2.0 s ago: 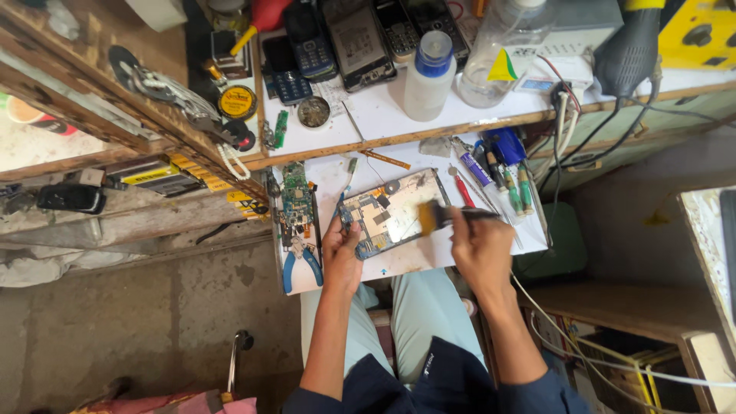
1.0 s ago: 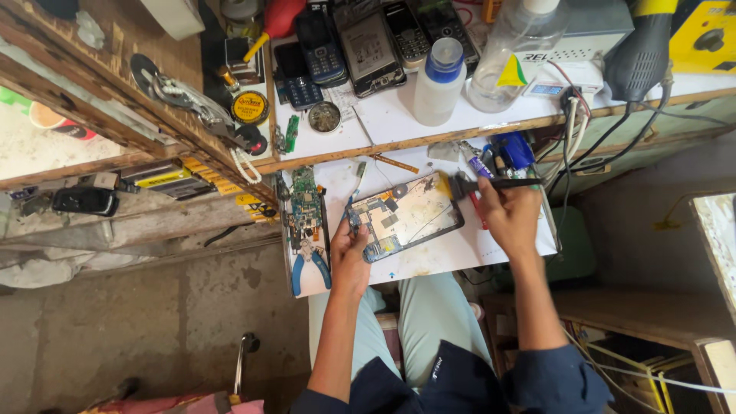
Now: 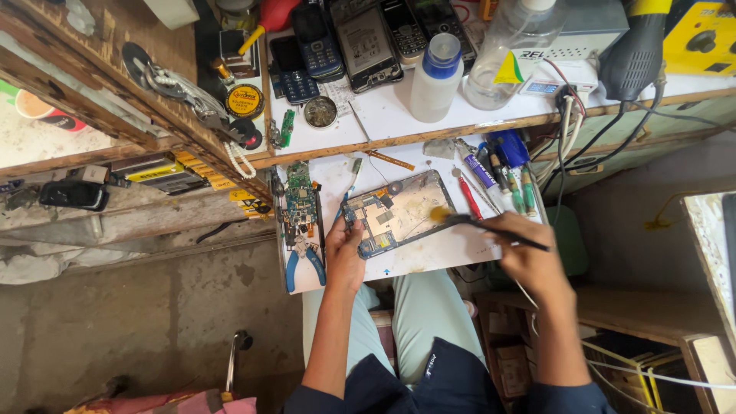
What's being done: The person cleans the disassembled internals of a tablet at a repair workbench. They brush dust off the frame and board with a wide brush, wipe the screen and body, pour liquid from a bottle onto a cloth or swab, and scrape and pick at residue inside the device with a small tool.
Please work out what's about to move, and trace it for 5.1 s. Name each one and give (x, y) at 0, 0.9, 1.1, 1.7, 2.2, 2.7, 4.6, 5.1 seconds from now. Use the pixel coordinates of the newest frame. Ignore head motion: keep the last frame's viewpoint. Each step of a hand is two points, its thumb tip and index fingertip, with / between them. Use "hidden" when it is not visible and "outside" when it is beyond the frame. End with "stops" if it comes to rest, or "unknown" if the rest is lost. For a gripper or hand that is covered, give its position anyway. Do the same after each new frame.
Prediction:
wide black-handled brush: (481, 227) (429, 245) (493, 221) (377, 204) (414, 185) (381, 203) hidden hidden
left hand: (361, 220)/(362, 203) (345, 215)/(352, 207) (337, 214)/(357, 204) (317, 219)/(357, 204) (350, 220)/(359, 205) (355, 221)/(357, 204) (350, 220)/(356, 201) (346, 219)/(351, 202)
right hand: (500, 239)/(485, 226) (452, 262)/(436, 243) (488, 230)/(485, 224) (372, 201)/(381, 214) (410, 187)/(409, 183) (380, 212)/(380, 203) unknown

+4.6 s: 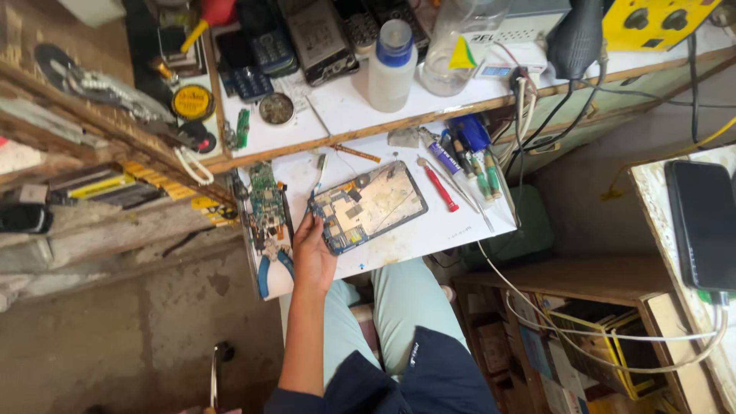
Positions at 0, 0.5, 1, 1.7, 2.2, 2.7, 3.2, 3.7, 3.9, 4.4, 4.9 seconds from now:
small grey cloth: (403, 138) (403, 138) (403, 138) (402, 137) (401, 143) outside (384, 26) (384, 36) (388, 37) (382, 35) (385, 41)

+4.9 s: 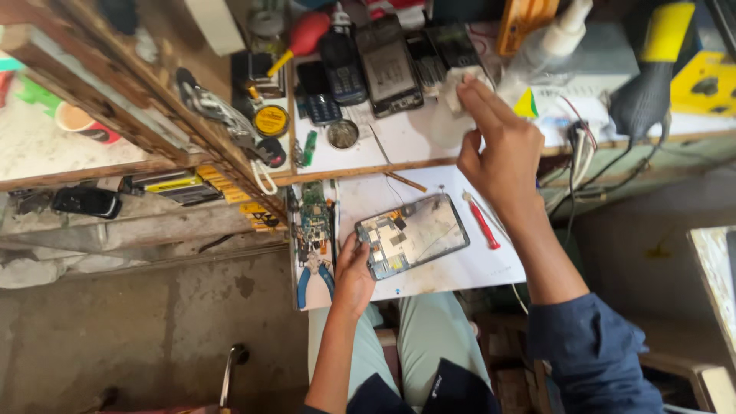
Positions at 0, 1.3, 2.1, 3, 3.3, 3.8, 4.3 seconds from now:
small grey cloth: (462, 89) (437, 220) (418, 243) (421, 226) (408, 245) (441, 239) (428, 243)
right hand: (480, 133)/(461, 89) (463, 210)/(448, 210) (422, 270)/(420, 241) (415, 249)/(417, 222) (412, 275)/(408, 246) (433, 267)/(440, 239) (431, 271)/(437, 241)

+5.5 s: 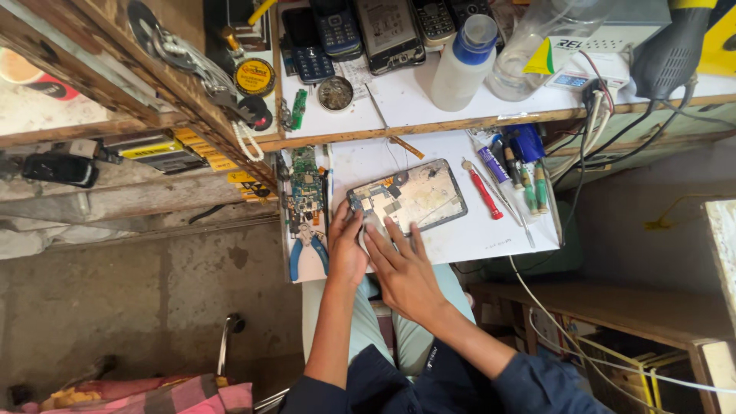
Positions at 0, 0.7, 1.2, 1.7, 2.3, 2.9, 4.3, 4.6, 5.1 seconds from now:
small grey cloth: (373, 233) (391, 216) (364, 207) (358, 209) (350, 196) (414, 205) (461, 136) stops
clear spray bottle: (537, 43) (537, 43) (537, 43) (537, 43) (537, 43) (537, 43) (537, 43) (545, 28) (543, 29)
blue and white toothbrush: (329, 185) (329, 185) (329, 185) (329, 185) (329, 185) (329, 185) (335, 179) (333, 177) (343, 181)
left hand: (360, 212)/(359, 192) (358, 213)/(361, 191) (360, 213)/(359, 190) (358, 215)/(354, 190) (359, 201)/(358, 192) (357, 208)/(361, 186) (338, 189)/(329, 180) (340, 179)/(330, 178) (337, 194)/(335, 199)
right hand: (376, 267)/(369, 238) (402, 233)/(396, 203) (385, 241)/(374, 209) (375, 241)/(369, 213) (372, 224)/(360, 195) (428, 201)/(433, 195) (572, 21)/outside outside (517, 19)/outside

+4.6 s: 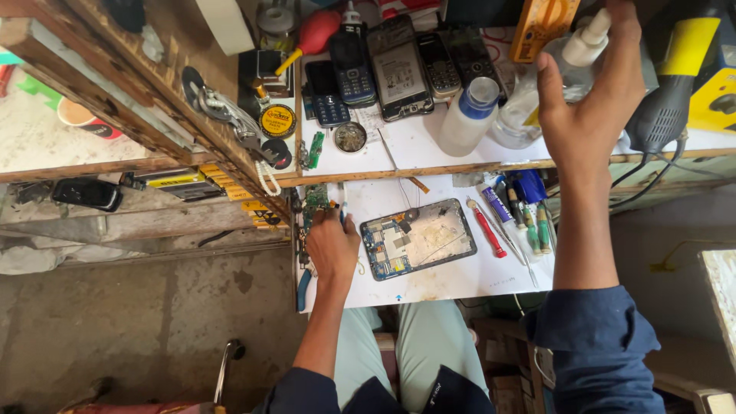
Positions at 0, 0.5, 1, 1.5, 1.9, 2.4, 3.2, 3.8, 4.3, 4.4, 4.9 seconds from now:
clear spray bottle: (544, 90) (542, 90) (605, 97) (474, 262) (468, 262) (464, 242) (469, 242) (563, 121) (536, 95) stops
blue and white toothbrush: (343, 213) (353, 218) (355, 256) (418, 257) (435, 254) (426, 248) (433, 248) (390, 260) (395, 261) (405, 260) (444, 264)
left hand: (350, 215)/(339, 213) (347, 231)/(344, 234) (347, 240)/(362, 243) (416, 256)/(434, 228) (436, 262)/(451, 229) (424, 248)/(443, 220) (434, 248)/(451, 218) (389, 250)/(407, 236) (388, 245)/(399, 248) (396, 244)/(404, 247) (385, 268)/(365, 239)
right hand: (542, 67)/(609, 8) (518, 82)/(609, 18) (586, 96)/(711, 45) (452, 261)/(495, 206) (446, 267)/(483, 213) (444, 248)/(467, 202) (451, 252)/(470, 204) (544, 95)/(656, 62) (519, 195)/(515, 197) (441, 269)/(436, 262) (449, 287)/(440, 264)

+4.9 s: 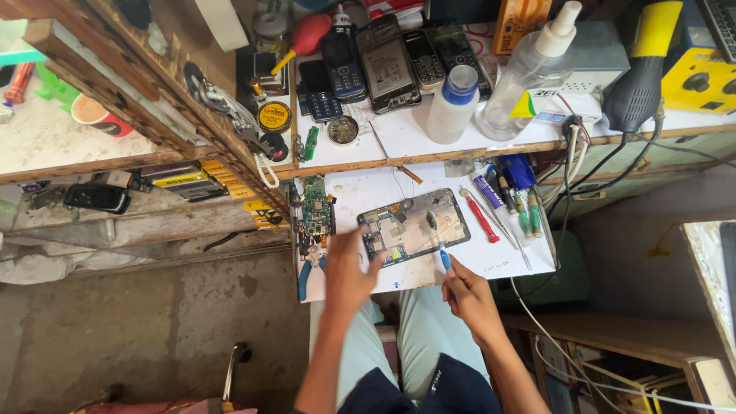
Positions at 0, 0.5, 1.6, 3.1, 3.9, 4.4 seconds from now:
blue and white toothbrush: (443, 253) (402, 269) (421, 278) (423, 237) (417, 234) (407, 234)
left hand: (385, 258)/(366, 230) (378, 273)/(354, 208) (378, 273)/(358, 213) (387, 269)/(360, 212) stops
right hand: (449, 275)/(439, 254) (422, 292)/(409, 262) (426, 309)/(420, 278) (445, 247)/(412, 230) (430, 238)/(410, 228) (431, 239)/(410, 230)

